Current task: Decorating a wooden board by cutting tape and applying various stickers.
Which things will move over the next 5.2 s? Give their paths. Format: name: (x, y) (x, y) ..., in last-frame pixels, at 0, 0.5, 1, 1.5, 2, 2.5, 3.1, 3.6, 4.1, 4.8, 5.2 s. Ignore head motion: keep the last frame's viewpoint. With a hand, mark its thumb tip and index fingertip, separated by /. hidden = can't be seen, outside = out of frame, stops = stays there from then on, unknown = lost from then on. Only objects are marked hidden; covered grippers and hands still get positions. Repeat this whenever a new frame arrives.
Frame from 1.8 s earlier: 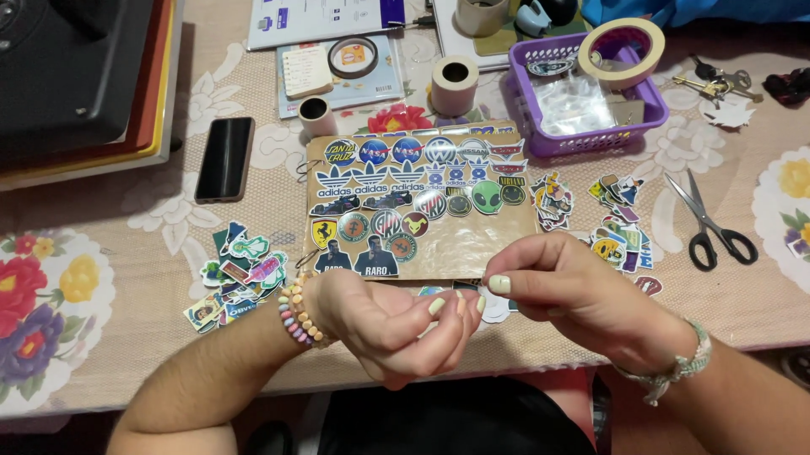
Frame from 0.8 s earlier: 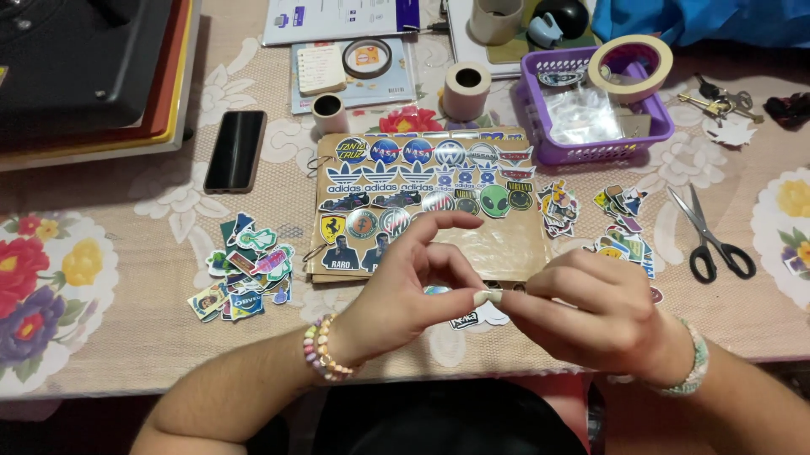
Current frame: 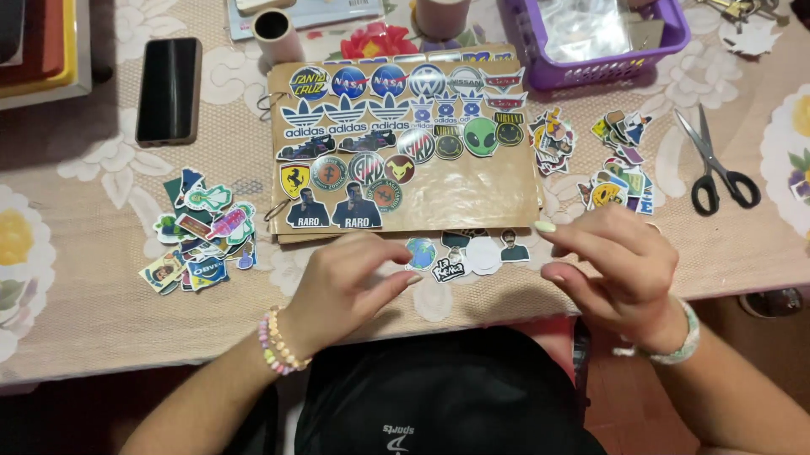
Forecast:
round black and red sticker: (482, 255) (482, 255) (490, 255) (467, 280) (442, 284) (435, 178) (437, 175) (433, 176) (447, 151) (413, 169) (404, 169)
round maroon and yellow sticker: (399, 168) (399, 168) (399, 168) (399, 168) (399, 168) (399, 168) (399, 168) (399, 168) (403, 171) (327, 138) (313, 154)
small piece of clear tape: (537, 227) (493, 259) hidden hidden hidden hidden hidden hidden hidden hidden hidden
left hand: (414, 273)/(408, 262) (421, 272)/(413, 244) (423, 273)/(418, 241) (460, 275)/(465, 261) (422, 287)/(431, 277) (414, 226)/(398, 202) (423, 268)/(410, 200) (423, 259)/(409, 194) (407, 186)/(395, 163) (331, 141)/(327, 131) (310, 154)/(308, 148)
right hand: (541, 267)/(540, 231) (495, 277)/(496, 257) (498, 275)/(503, 258) (480, 292)/(473, 274) (452, 288)/(451, 274) (450, 177)/(445, 164) (449, 174)/(449, 156) (444, 174)/(442, 155) (461, 151)/(470, 143) (427, 166)/(435, 155) (414, 169)/(422, 157)

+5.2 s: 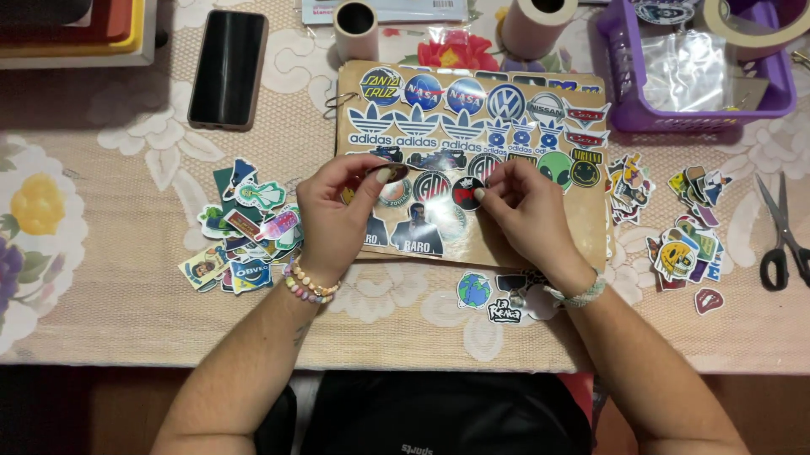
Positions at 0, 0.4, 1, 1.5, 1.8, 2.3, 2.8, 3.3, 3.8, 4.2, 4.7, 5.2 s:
round maroon and yellow sticker: (391, 173) (389, 173) (395, 178) (401, 181) (411, 181) (403, 175) (405, 180) (405, 182) (405, 186) (410, 188) (530, 250) (561, 264)
small piece of clear tape: hidden hidden hidden hidden hidden hidden hidden hidden (635, 106) (653, 98) (619, 256) (588, 338)
left hand: (387, 173)/(386, 165) (385, 169)/(384, 162) (391, 176)/(393, 170) (399, 183)/(405, 175) (402, 184)/(407, 177) (393, 177)/(395, 167) (394, 183)/(396, 176) (397, 184)/(403, 178) (398, 184)/(407, 180) (409, 192)/(411, 191) (513, 268)/(515, 262) (590, 361)/(585, 363)
right hand: (479, 195)/(489, 183) (478, 198)/(487, 185) (473, 212)/(467, 200) (557, 193)/(546, 169) (740, 150)/(722, 151) (632, 120)/(636, 131) (627, 116)/(639, 130) (628, 115)/(637, 128) (638, 110)/(653, 125) (664, 92)/(670, 105) (645, 260)/(615, 252) (586, 337)/(578, 345)

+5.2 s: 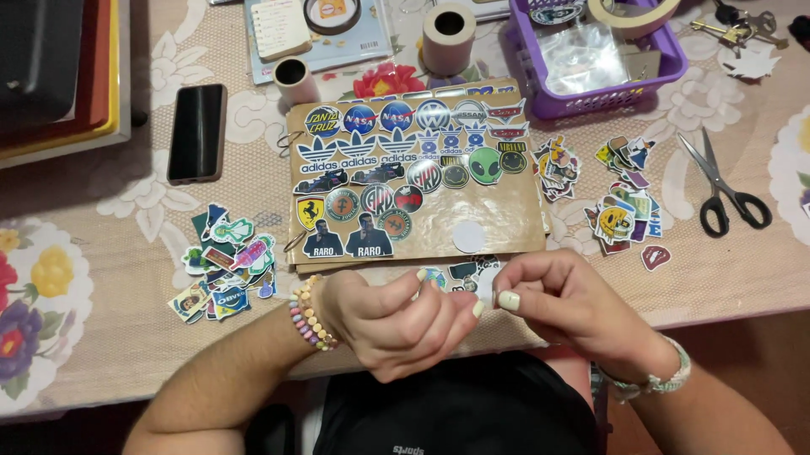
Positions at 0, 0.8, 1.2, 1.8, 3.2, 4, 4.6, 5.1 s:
round maroon and yellow sticker: (468, 236) (468, 236) (468, 236) (468, 236) (465, 238) (461, 288) (441, 297) (426, 238)
small piece of clear tape: (489, 293) (484, 295) (480, 297) (473, 292) (469, 236) hidden hidden hidden
left hand: (468, 304)/(468, 307) (461, 320)/(471, 328) (464, 328)/(470, 312) (467, 296)/(462, 223) (286, 224)/(334, 226) (445, 295)/(446, 277) (432, 301)/(427, 299) (416, 267)/(421, 246)
right hand: (501, 297)/(501, 307) (504, 288)/(486, 289) (489, 293)/(483, 294) (488, 304)/(485, 297) (474, 263)/(477, 240) (479, 292)/(466, 281) (460, 299)/(450, 286) (448, 203)/(439, 198)

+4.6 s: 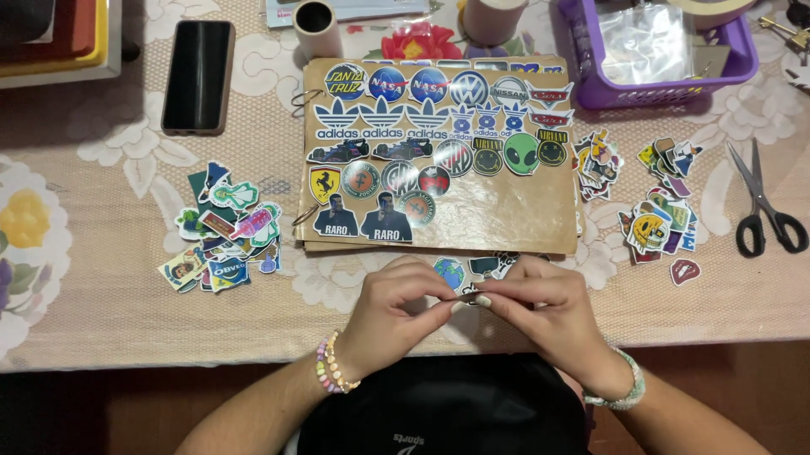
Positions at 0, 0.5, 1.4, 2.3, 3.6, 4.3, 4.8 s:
round maroon and yellow sticker: (468, 297) (456, 230) (471, 184) (465, 182) (471, 183) stops
small piece of clear tape: hidden hidden hidden hidden hidden (589, 75) (618, 72)
left hand: (458, 301)/(453, 298) (441, 261)/(447, 237) (453, 280)/(450, 272) (452, 278)/(446, 278) (578, 85)/(576, 101) (584, 74)/(578, 77) (608, 66)/(610, 73)
right hand: (486, 300)/(477, 285) (483, 193)/(472, 186) (486, 179)/(489, 158) (478, 181)/(486, 162) (616, 102)/(620, 95) (619, 93)/(613, 95) (621, 99)/(619, 87)

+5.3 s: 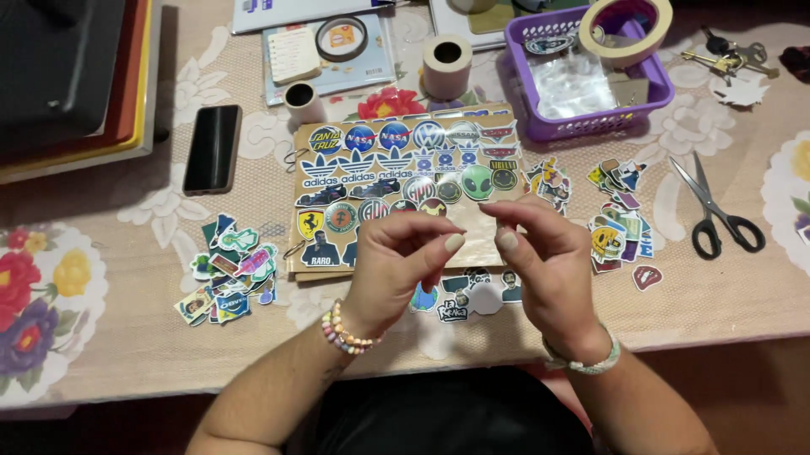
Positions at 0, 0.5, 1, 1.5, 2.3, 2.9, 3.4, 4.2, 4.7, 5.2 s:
small piece of clear tape: (471, 233) (456, 272) (456, 322) (455, 322) (449, 306) (455, 319) (468, 324) (487, 295) (495, 294) (508, 293)
left hand: (460, 241)/(459, 228) (421, 278)/(425, 269) (419, 317)/(438, 352) (437, 334)/(437, 345) (438, 310)/(428, 249) (450, 317)/(451, 246) (454, 320)/(463, 269) (473, 310)/(476, 293) (487, 302)/(488, 296) (496, 295)/(501, 290)
right hand: (501, 227)/(486, 204) (481, 263)/(480, 260) (476, 311)/(467, 307) (475, 321)/(467, 319) (460, 331)/(462, 305) (493, 337)/(471, 321) (493, 334)/(503, 336) (496, 306)/(493, 305) (503, 301)/(500, 300) (515, 300)/(509, 297)

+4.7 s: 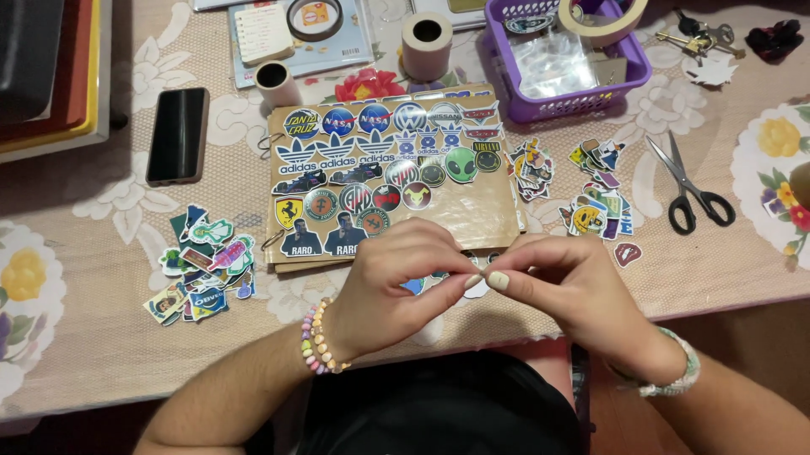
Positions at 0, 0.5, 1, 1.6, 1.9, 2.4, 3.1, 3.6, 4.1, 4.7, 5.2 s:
black-handled scissors: (685, 185) (685, 185) (684, 187) (724, 176) (528, 326) (490, 314) (485, 314) (474, 330) (681, 201) (646, 191) (646, 191)
blue globe sticker: (413, 283) (413, 283) (413, 283) (413, 283) (413, 283) (413, 283) (413, 283) (413, 283) (413, 283) (396, 282) (378, 295)
small piece of clear tape: (483, 273) (496, 272) (500, 266) (467, 262) (481, 259) (475, 263) (467, 253) (442, 283) (364, 268) (353, 299) hidden
left hand: (476, 280)/(477, 274) (484, 274)/(489, 269) (484, 275)/(492, 261) (458, 264)/(465, 257) (467, 264)/(479, 253) (464, 269)/(472, 260) (447, 258)/(459, 251) (447, 282)/(447, 219) (353, 271)/(335, 237) (344, 299)/(329, 268) (381, 336)/(337, 288)
right hand: (491, 280)/(488, 280) (502, 279)/(496, 277) (694, 216)/(703, 190) (705, 214)/(718, 184) (501, 364)/(521, 315) (466, 344)/(481, 307) (461, 336)/(481, 311) (523, 395)/(490, 370) (685, 219)/(705, 192) (415, 287)/(405, 279) (420, 304)/(411, 302)

